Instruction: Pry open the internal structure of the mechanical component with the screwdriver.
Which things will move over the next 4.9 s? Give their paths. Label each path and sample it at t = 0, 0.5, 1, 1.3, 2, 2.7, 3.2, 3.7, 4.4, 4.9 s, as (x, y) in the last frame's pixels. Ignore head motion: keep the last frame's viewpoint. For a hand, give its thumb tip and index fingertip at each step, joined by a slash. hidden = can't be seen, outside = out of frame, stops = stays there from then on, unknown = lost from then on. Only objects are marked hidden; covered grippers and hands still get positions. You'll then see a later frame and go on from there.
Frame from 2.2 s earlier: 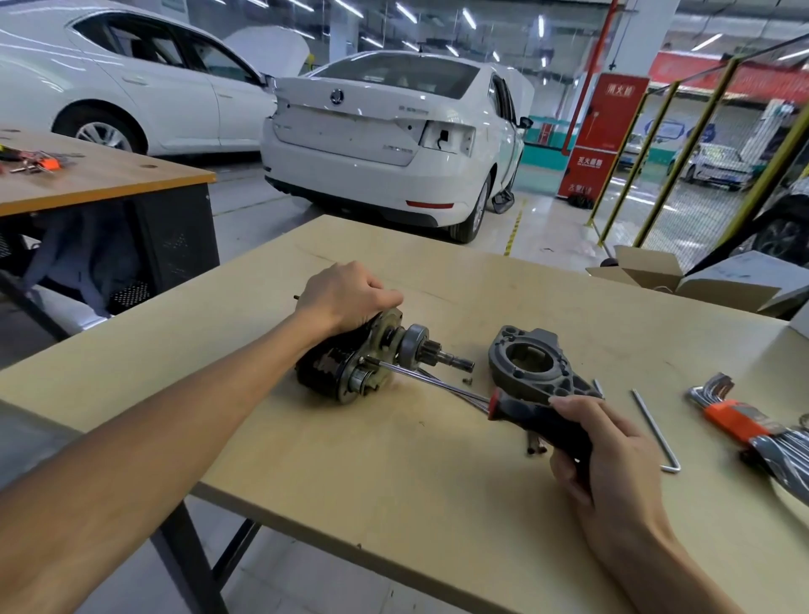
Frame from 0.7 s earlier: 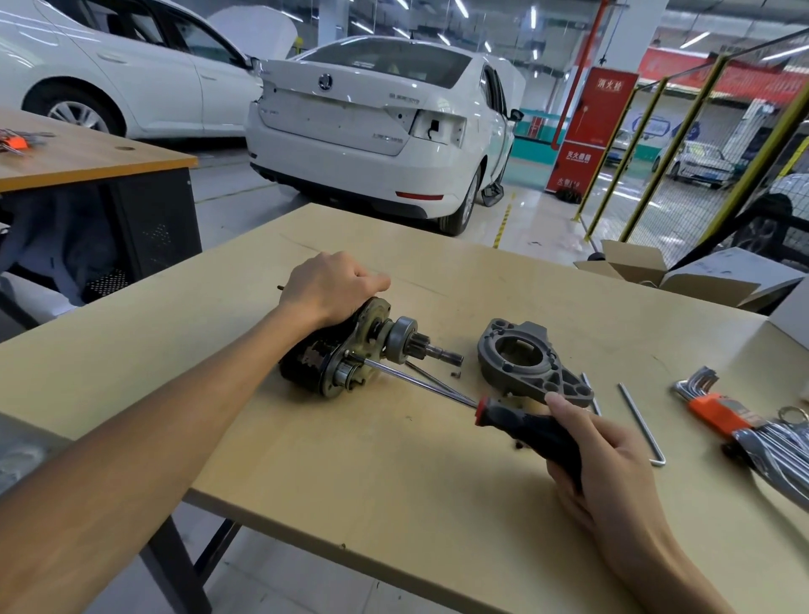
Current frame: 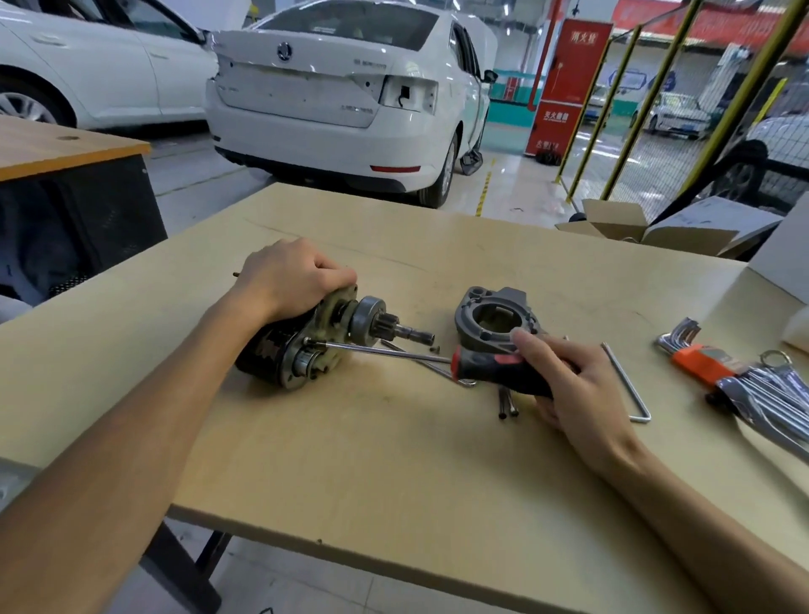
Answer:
black starter motor body: (301, 308) (298, 303) (291, 300) (293, 298) (290, 301) stops
left hand: (354, 274)/(325, 292) (354, 272)/(324, 292) (336, 269)/(303, 293) (337, 269)/(304, 294) (335, 271)/(305, 295) (336, 268)/(304, 292) stops
right hand: (516, 324)/(497, 357) (534, 345)/(501, 377) (529, 348)/(500, 372) (537, 333)/(504, 372) (540, 338)/(506, 387) (531, 353)/(499, 367) (534, 355)/(501, 357) (535, 338)/(502, 374) (523, 355)/(501, 355) (541, 334)/(491, 360)

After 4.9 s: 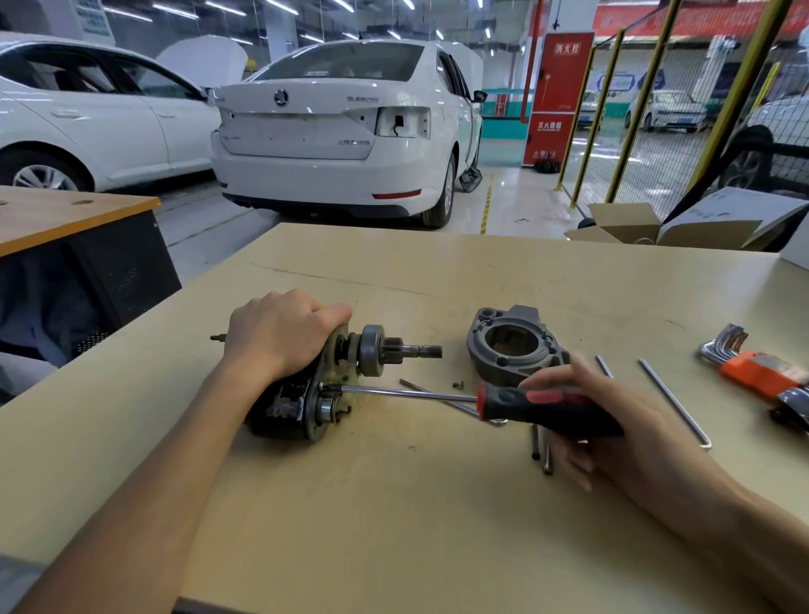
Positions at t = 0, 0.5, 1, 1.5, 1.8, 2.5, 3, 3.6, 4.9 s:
right hand: (577, 365)/(522, 393) (568, 379)/(532, 400) (563, 403)/(540, 379) (575, 364)/(536, 375) (575, 374)/(538, 397) (571, 359)/(535, 402) (578, 361)/(523, 391) (563, 400)/(525, 390) (566, 402)/(522, 394)

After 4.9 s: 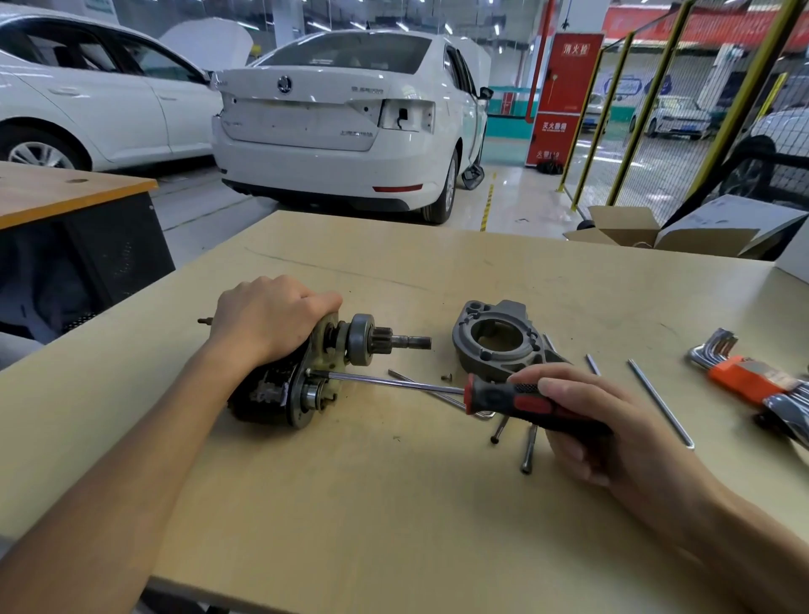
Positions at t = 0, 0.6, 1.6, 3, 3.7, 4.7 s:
red and black screwdriver: (489, 396) (490, 392) (491, 394) (491, 405) (485, 414) (619, 390)
left hand: (328, 297)/(299, 323) (329, 297)/(303, 320) (328, 298)/(299, 324) (327, 297)/(299, 323) (332, 297)/(300, 326) (436, 383)/(421, 389)
right hand: (551, 399)/(508, 390) (542, 400)/(509, 382) (543, 422)/(509, 392) (535, 372)/(502, 412) (515, 483)/(497, 408) (656, 435)/(633, 373)

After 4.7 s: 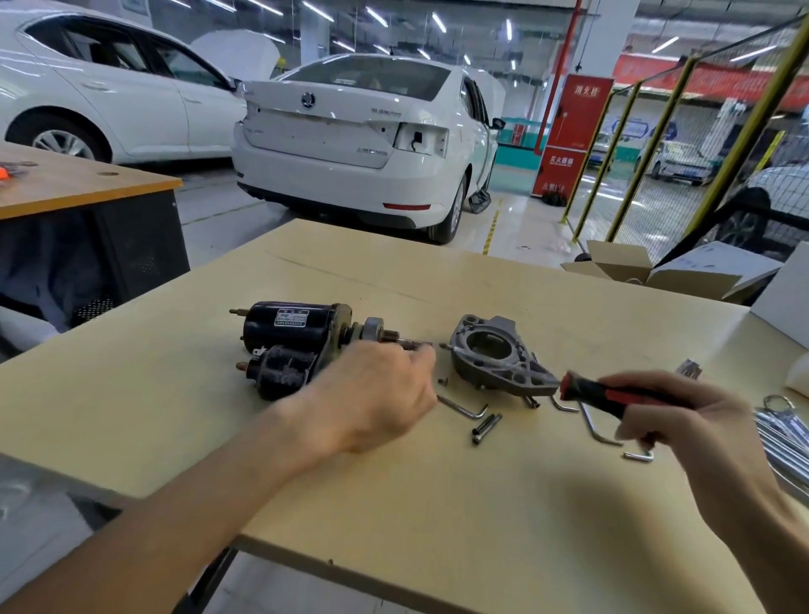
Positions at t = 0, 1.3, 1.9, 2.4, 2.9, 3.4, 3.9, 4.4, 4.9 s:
red and black screwdriver: (584, 391) (581, 444) stops
black starter motor body: (293, 325) (290, 318) (305, 325) (314, 323) (319, 323) (318, 323) (320, 323) (323, 323) (343, 317)
black solenoid cylinder: (283, 372) (287, 372) (259, 365) (259, 354) stops
metal plunger with fork lever: hidden (343, 373) (375, 363) (441, 286) (442, 344) (460, 315) (435, 379) (440, 396) (440, 396)
pinion gear shaft with plate: (370, 330) (370, 330) (370, 330) (370, 330) (370, 330) (370, 330) (370, 330) (370, 330) (346, 295)
left hand: (434, 379)/(421, 384) (313, 390)/(301, 335) (286, 330)/(294, 302) (333, 350)/(349, 300) (340, 356)/(348, 307) (340, 356)/(350, 305) (340, 357)/(351, 304) (340, 357)/(349, 303) (352, 351)/(355, 314)
right hand: (618, 439)/(601, 384) (362, 382)/(358, 363) (380, 372)/(386, 355) (426, 295)/(420, 299) (438, 349)/(432, 370) (450, 323)/(437, 306) (383, 364)/(415, 372) (341, 354)/(373, 294) (347, 324)/(357, 285)

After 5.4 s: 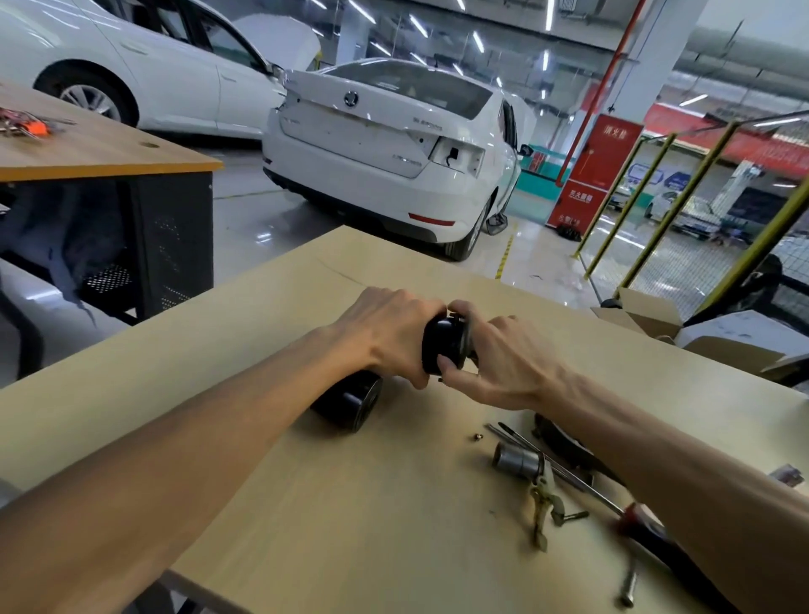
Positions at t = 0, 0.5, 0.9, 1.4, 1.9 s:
black starter motor body: (430, 341) (423, 334) (434, 336) (414, 323) (416, 337)
pinion gear shaft with plate: (470, 339) (471, 334) (488, 338) (516, 333) (499, 343)
left hand: (430, 378)/(439, 330) (434, 372)/(446, 322) (450, 374)/(459, 322) (438, 361)/(431, 314) (444, 372)/(424, 329)
right hand: (439, 356)/(451, 308) (449, 353)/(460, 301) (463, 349)/(474, 303) (492, 326)/(512, 320) (468, 327)/(496, 344)

